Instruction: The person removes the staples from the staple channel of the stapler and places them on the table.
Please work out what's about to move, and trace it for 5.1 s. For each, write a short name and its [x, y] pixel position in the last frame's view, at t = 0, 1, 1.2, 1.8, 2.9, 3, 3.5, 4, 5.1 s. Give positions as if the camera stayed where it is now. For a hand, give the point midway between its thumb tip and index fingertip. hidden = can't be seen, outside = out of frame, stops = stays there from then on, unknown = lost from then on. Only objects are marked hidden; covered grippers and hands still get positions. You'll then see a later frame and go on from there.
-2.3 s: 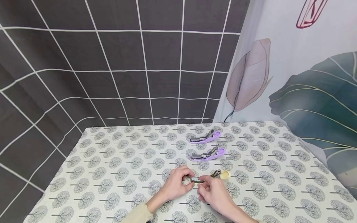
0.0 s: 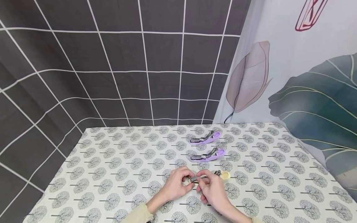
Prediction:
strip of silver staples: [195, 178] [200, 175] [204, 174] [213, 172] [230, 170] [231, 170] [236, 172] [236, 175] [236, 179]
right hand: [198, 179] [205, 176] [208, 175] [216, 173] [234, 168] [235, 169] [240, 171] [240, 174] [240, 180]

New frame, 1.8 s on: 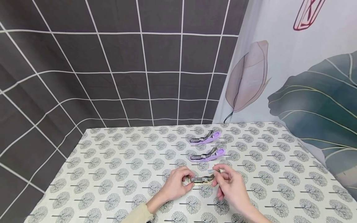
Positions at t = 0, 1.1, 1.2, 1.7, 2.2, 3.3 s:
strip of silver staples: [213, 172] [229, 170] [230, 170] [235, 172] [236, 174] [236, 178]
right hand: [216, 172] [234, 168] [235, 168] [239, 170] [240, 174] [240, 180]

